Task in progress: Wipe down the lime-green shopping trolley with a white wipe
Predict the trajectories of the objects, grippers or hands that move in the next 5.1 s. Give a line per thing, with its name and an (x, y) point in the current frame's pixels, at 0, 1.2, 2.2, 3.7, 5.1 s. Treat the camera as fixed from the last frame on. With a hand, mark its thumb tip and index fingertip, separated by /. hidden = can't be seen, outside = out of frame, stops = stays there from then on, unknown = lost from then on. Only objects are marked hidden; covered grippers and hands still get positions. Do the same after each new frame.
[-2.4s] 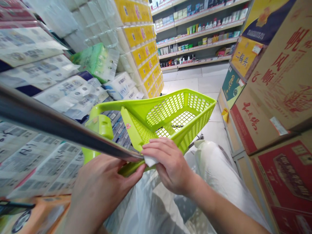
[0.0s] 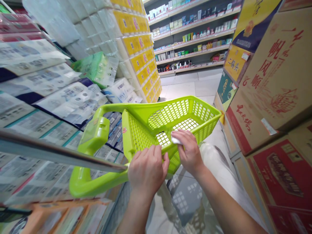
white wipe: (176, 140) (175, 144) (174, 145) (188, 134) (187, 135)
right hand: (179, 144)/(170, 136) (182, 146)/(172, 137) (181, 147)/(170, 138) (190, 140)/(180, 131) (190, 139)/(180, 131)

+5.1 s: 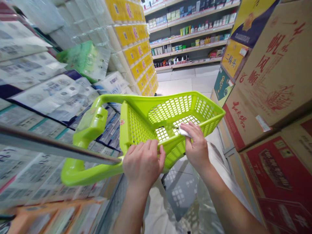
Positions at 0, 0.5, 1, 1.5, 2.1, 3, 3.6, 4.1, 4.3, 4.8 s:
white wipe: (184, 132) (178, 132) (175, 132) (174, 131) (166, 134) (189, 136) (199, 134) (202, 135) (180, 140) (199, 137)
left hand: (159, 146)/(157, 151) (158, 145)/(156, 147) (158, 142)/(155, 145) (155, 139)/(152, 142) (149, 138)/(146, 141) (163, 146)/(166, 136) (159, 140)/(163, 136) stops
right hand: (186, 137)/(177, 128) (182, 136)/(172, 128) (181, 135)/(171, 128) (179, 134)/(170, 127) (173, 136)/(164, 129) (192, 141)/(183, 131) (200, 141)/(192, 130) (203, 141)/(196, 130) (187, 145)/(178, 134) (201, 143)/(194, 132)

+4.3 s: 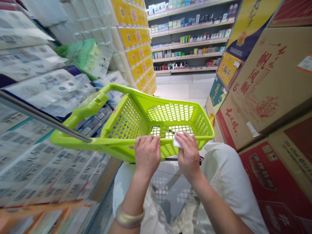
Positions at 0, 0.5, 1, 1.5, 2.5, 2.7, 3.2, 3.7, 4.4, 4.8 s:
white wipe: (177, 141) (196, 139) (208, 138) (205, 138) (188, 139) (172, 142) (196, 140) (199, 139) (169, 149) (188, 147)
right hand: (185, 146)/(176, 135) (197, 145)/(191, 134) (206, 145)/(201, 135) (205, 146)/(200, 135) (190, 146)/(182, 136) (179, 147)/(170, 136) (197, 147)/(191, 136) (200, 146)/(193, 136) (176, 152)/(168, 145) (193, 150)/(184, 142)

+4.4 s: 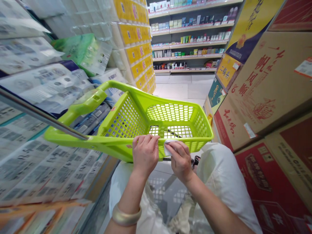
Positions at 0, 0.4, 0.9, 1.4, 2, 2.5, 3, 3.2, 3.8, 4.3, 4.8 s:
white wipe: (168, 148) (187, 147) (193, 147) (192, 145) (198, 141) (188, 144) (184, 145) (203, 142) (205, 142) (186, 157) (187, 139)
left hand: (157, 141)/(160, 138) (158, 140)/(160, 138) (157, 140)/(160, 138) (156, 141)/(159, 139) (157, 142)/(160, 140) (156, 143)/(159, 141) (156, 143)/(159, 141) (157, 143)/(160, 141) (156, 143)/(158, 142) (150, 138)/(151, 133) (150, 149)/(156, 152)
right hand: (175, 152)/(167, 145) (191, 150)/(183, 142) (195, 150)/(185, 142) (195, 151)/(187, 141) (199, 146)/(192, 137) (191, 148)/(183, 139) (189, 149)/(181, 141) (203, 148)/(196, 138) (209, 146)/(203, 140) (191, 163)/(182, 155) (188, 147)/(180, 141)

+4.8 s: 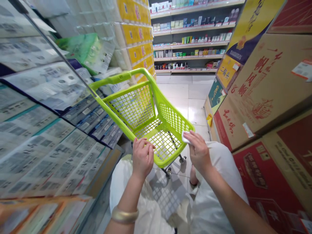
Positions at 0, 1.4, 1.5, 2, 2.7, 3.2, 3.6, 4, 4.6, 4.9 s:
white wipe: (186, 137) (186, 140) (188, 137) (191, 139) (171, 163) (163, 168) (165, 166) (183, 144) (167, 166) (186, 142)
left hand: (150, 146)/(155, 149) (147, 151)/(156, 149) (147, 152)/(156, 149) (148, 151)/(156, 151) (147, 152)/(156, 152) stops
right hand: (187, 144)/(179, 138) (188, 146)/(180, 141) (192, 143)/(183, 136) (192, 146)/(184, 139) (180, 163)/(170, 158) (172, 170)/(161, 167) (175, 166)/(164, 162) (187, 151)/(178, 145) (177, 167)/(166, 163) (188, 149)/(180, 143)

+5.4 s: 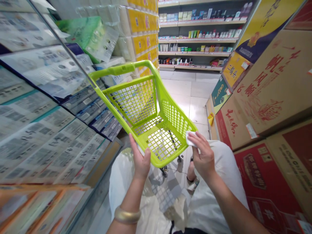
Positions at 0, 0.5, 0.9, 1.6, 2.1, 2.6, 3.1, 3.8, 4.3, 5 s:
white wipe: (191, 138) (182, 143) (190, 139) (159, 167) (161, 163) (165, 162) (172, 162) (181, 142) (182, 136) (177, 146)
left hand: (147, 147)/(130, 134) (146, 147)/(129, 134) (145, 147)/(128, 134) (147, 147)/(128, 134) (146, 147)/(128, 133) (144, 147)/(127, 132) (139, 147)/(126, 130) (184, 170)/(178, 159) (179, 170)/(173, 171) (174, 172)/(168, 171)
right hand: (193, 146)/(185, 140) (186, 151)/(177, 145) (190, 149)/(181, 143) (170, 168)/(159, 165) (171, 166)/(160, 161) (175, 165)/(164, 161) (182, 164)/(171, 159) (189, 149)/(179, 145) (188, 142)/(179, 139) (182, 151)/(174, 150)

